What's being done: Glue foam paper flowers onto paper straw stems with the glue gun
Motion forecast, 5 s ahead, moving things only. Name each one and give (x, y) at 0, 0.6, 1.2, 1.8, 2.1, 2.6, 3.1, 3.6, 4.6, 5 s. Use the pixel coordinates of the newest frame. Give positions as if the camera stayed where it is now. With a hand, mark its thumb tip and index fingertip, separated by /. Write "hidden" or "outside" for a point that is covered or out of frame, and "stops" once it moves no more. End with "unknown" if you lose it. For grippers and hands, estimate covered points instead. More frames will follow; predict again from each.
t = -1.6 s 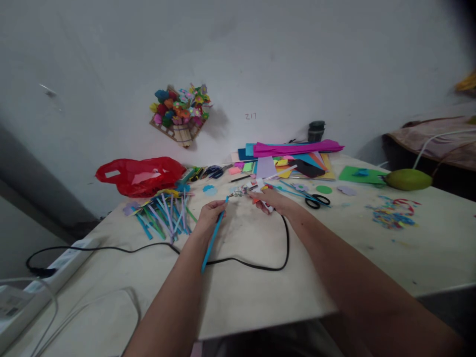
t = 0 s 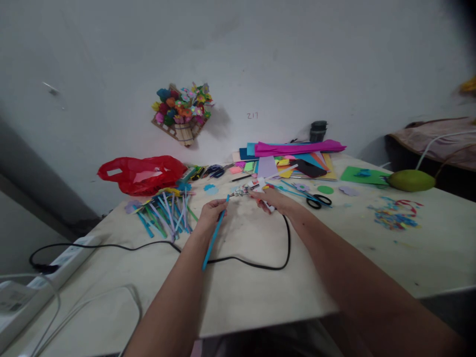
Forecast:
white hot glue gun: (254, 189) (255, 189) (255, 190) (255, 189) (253, 187) (236, 205) (239, 208) stops
right hand: (251, 192)/(260, 205) (251, 191)/(256, 201) (251, 192)/(258, 202) (251, 190)/(257, 200) (250, 193)/(254, 199) (241, 212)/(239, 202) (271, 183)/(271, 182) (290, 189)/(293, 188) (291, 186)/(293, 184) (271, 182)/(270, 174)

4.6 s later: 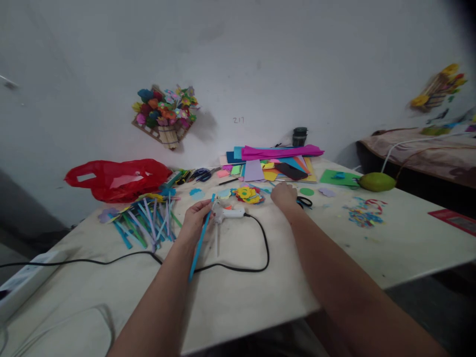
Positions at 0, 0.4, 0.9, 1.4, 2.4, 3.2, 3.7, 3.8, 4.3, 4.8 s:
lilac foam flower: hidden (252, 187) (243, 183) (240, 184) (227, 192) (223, 197) (223, 200) stops
left hand: (215, 205)/(213, 203) (216, 205)/(216, 202) (216, 205)/(217, 203) (217, 206)/(217, 202) (221, 209)/(222, 205) (222, 210)/(223, 205) (222, 210)/(222, 206) stops
right hand: (275, 189)/(278, 188) (257, 185)/(256, 178) (245, 189)/(242, 189) (241, 191)/(240, 188) (232, 194)/(230, 196) (228, 198)/(225, 198) (225, 200)/(223, 201) (225, 201)/(223, 202) (226, 207)/(221, 195) (227, 208)/(218, 197)

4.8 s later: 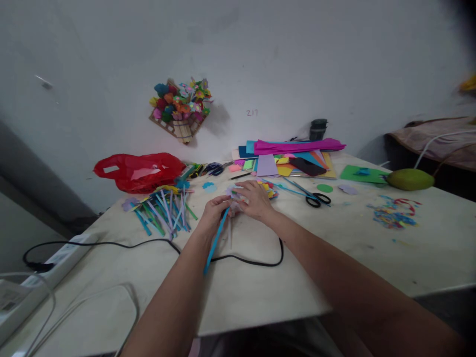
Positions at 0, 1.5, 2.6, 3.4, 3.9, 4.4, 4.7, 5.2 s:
blue paper straw: (219, 233) (216, 232) (223, 234) (245, 233) (222, 231) (227, 228) (224, 226) (221, 222)
lilac foam flower: (234, 194) (233, 196) (235, 195) (239, 197) (243, 197) (243, 199) (242, 196) (240, 190)
left hand: (234, 201)/(231, 199) (233, 203)/(233, 196) (235, 198)/(236, 196) (247, 210)/(247, 210) (242, 209)/(243, 209) (240, 211)/(243, 212) (237, 208)/(240, 209) (234, 203)/(239, 206)
right hand: (240, 202)/(231, 190) (235, 203)/(228, 198) (240, 195)/(235, 199) (245, 194)/(246, 201) (250, 194)/(249, 198) (246, 188)/(249, 198) (248, 194)/(247, 195) (248, 193)/(248, 195)

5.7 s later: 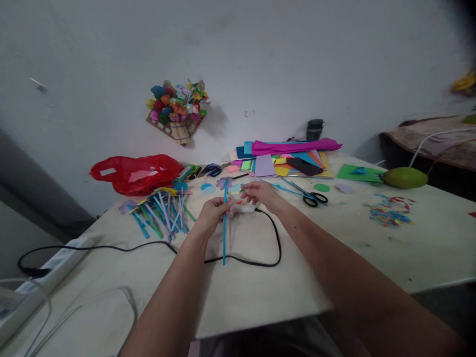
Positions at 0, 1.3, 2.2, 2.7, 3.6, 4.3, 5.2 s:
blue paper straw: (225, 223) (235, 225) (223, 223) stops
lilac foam flower: (225, 183) (233, 185) (235, 186) (236, 190) stops
right hand: (245, 191)/(242, 190) (236, 190)/(230, 195) (241, 189)/(244, 186) (239, 195)/(239, 192) (243, 191)/(241, 191) (245, 190)/(246, 194) (242, 191)/(238, 188)

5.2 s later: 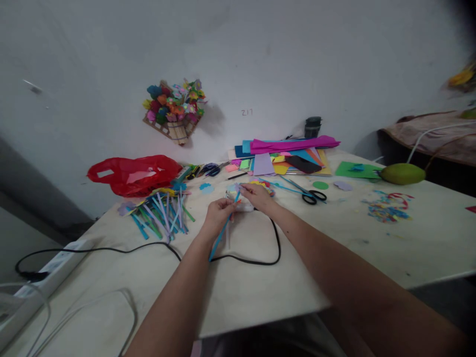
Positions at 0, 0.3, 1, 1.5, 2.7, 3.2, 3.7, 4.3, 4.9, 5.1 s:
right hand: (240, 190)/(237, 188) (240, 191)/(240, 194) (240, 191)/(240, 189) (240, 190)/(244, 193) (241, 189)/(242, 194) (241, 189)/(248, 194) (242, 187)/(248, 194) (242, 190)/(238, 190) (247, 187)/(244, 180) (245, 186)/(243, 180)

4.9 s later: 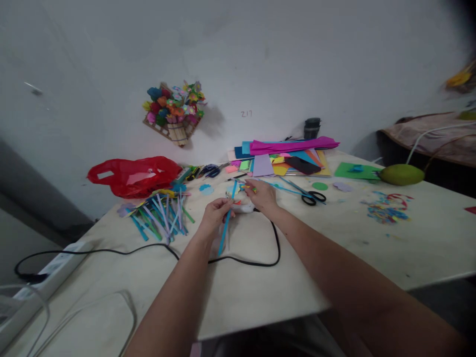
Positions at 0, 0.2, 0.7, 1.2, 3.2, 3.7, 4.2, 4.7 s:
blue paper straw: (228, 218) (229, 217) (229, 214) (223, 212) hidden (160, 216) (156, 219) hidden
lilac foam flower: (236, 179) (236, 179) (233, 176) (226, 174) hidden (146, 195) (141, 200) hidden
left hand: (235, 201)/(235, 206) (235, 200)/(235, 203) (233, 201)/(234, 199) (226, 198)/(228, 194) unknown
right hand: (246, 188)/(244, 181) (245, 187)/(243, 181) (238, 197)/(238, 202) (253, 180)/(249, 186) (254, 183)/(253, 190) (256, 182)/(256, 188) stops

